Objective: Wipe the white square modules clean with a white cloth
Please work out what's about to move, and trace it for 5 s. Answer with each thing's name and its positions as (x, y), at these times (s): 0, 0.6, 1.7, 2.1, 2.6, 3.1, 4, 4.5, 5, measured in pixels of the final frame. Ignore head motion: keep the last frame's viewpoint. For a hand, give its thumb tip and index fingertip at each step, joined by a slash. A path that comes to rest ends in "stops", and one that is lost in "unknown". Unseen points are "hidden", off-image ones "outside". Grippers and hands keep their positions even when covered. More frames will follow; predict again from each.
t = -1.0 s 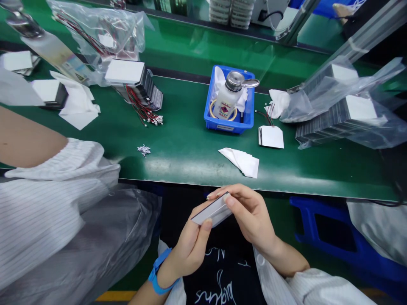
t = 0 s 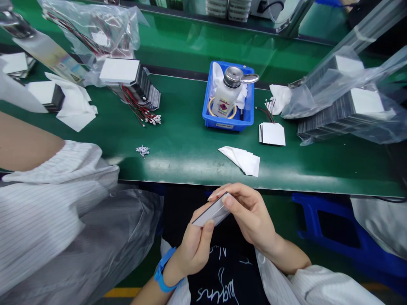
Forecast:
left hand: (210, 224)/(212, 200) (208, 224)/(209, 200) (206, 225)/(204, 198) (207, 224)/(206, 197) (211, 220)/(209, 192) (209, 219)/(210, 192) stops
right hand: (223, 198)/(218, 196) (225, 196)/(217, 186) (227, 192)/(216, 186) (226, 191)/(215, 186) (225, 187)/(215, 184) (227, 190)/(221, 188) stops

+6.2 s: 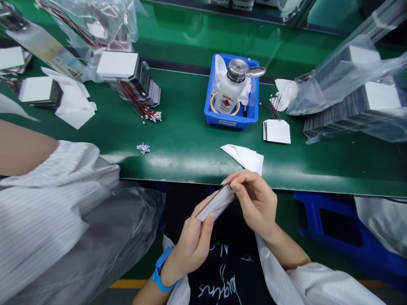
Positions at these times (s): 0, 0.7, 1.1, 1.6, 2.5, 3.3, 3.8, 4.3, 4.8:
white square module: (216, 203) (216, 204) (215, 203) (216, 205) (214, 201) (214, 201) (216, 200) (207, 207) (179, 216)
left hand: (209, 217)/(209, 192) (214, 217)/(217, 191) (209, 217)/(209, 192) (214, 218)/(217, 193) (207, 214)/(209, 192) (211, 213)/(216, 191) (211, 213)/(214, 189) (201, 217)/(206, 195) (175, 228)/(178, 206)
right hand: (233, 184)/(231, 187) (231, 184)/(228, 189) (233, 183)/(233, 186) (228, 188)/(227, 189) (234, 182)/(235, 183) (229, 183)/(226, 186) (233, 177)/(232, 184) (236, 181)/(228, 180) (163, 157)/(166, 168)

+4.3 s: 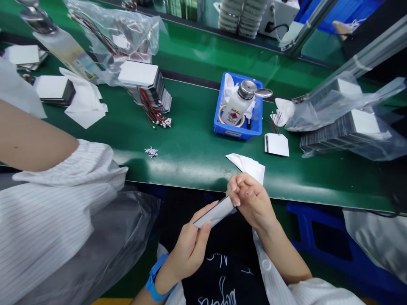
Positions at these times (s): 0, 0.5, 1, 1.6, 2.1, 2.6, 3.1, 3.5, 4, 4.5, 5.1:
white square module: (215, 213) (186, 222) (171, 222) (173, 219) (189, 200) (198, 203) (180, 212) (177, 212) (194, 193) (216, 178) (215, 178)
left hand: (207, 224)/(212, 202) (181, 234)/(186, 211) (165, 237)/(172, 214) (167, 233)/(174, 209) (184, 205)/(189, 184) (192, 208)/(197, 188) (173, 217)/(180, 197) (169, 216)/(176, 195) (186, 197)/(181, 175) (209, 183)/(216, 170) (208, 182)/(214, 172)
right hand: (247, 189)/(238, 187) (177, 162)/(178, 172) (136, 147)/(148, 150) (152, 159)/(144, 148) (194, 164)/(194, 172) (183, 152)/(177, 155) (144, 154)/(142, 145) (150, 152)/(143, 140) (213, 144)/(203, 147) (229, 156)/(230, 159) (225, 162)/(226, 166)

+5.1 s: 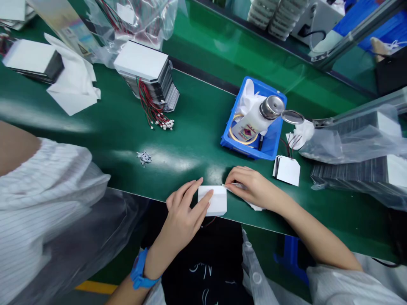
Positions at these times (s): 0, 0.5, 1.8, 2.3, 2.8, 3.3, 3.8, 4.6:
left hand: (204, 203)/(212, 193) (203, 203)/(213, 192) (202, 203)/(213, 192) (202, 204)/(213, 192) (203, 203)/(213, 191) (205, 204)/(213, 195) (216, 214)/(223, 204) (209, 217)/(213, 190)
right hand: (227, 184)/(227, 188) (226, 184)/(227, 188) (229, 184)/(229, 187) (231, 180)/(231, 184) (233, 178)/(229, 178) (233, 176)/(229, 177) (236, 180)/(230, 178) (234, 177)/(230, 180)

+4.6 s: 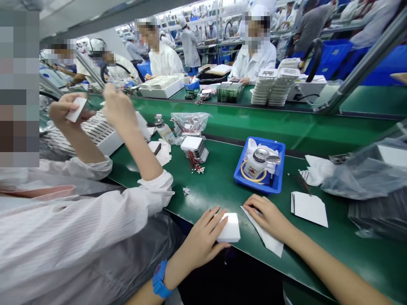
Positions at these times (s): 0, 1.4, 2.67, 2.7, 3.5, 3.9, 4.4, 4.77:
white square module: (228, 227) (226, 152) stops
white square module: (310, 208) (310, 208) (330, 207) (320, 210) (225, 257) (223, 253) (188, 250) (194, 247)
left hand: (227, 246)/(229, 218) (226, 164)/(227, 160) (213, 228)/(221, 218) (214, 228)/(222, 219) (228, 251)/(232, 261) (226, 248)/(233, 257) (191, 230)/(204, 237) (65, 95)/(106, 103)
right hand: (246, 207)/(244, 211) (258, 214)/(252, 211) (343, 215)/(330, 207) (336, 213)/(326, 207) (227, 243)/(212, 227) (226, 241)/(210, 230) (192, 243)/(176, 235) (68, 101)/(83, 116)

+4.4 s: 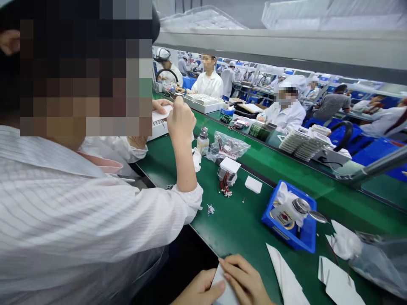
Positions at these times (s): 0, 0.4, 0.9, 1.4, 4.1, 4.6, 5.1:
white square module: (224, 286) (229, 285) (236, 284) (242, 283) (237, 255) (241, 255) (249, 250)
left hand: (235, 264)/(235, 275) (163, 94)/(187, 110) (210, 185)/(214, 183) (245, 291)/(238, 294) (241, 258)/(237, 263) (242, 263)/(242, 267) (143, 190)/(154, 214)
right hand: (231, 280)/(218, 263) (182, 106)/(170, 115) (182, 117)/(172, 120) (256, 279)/(253, 270) unknown

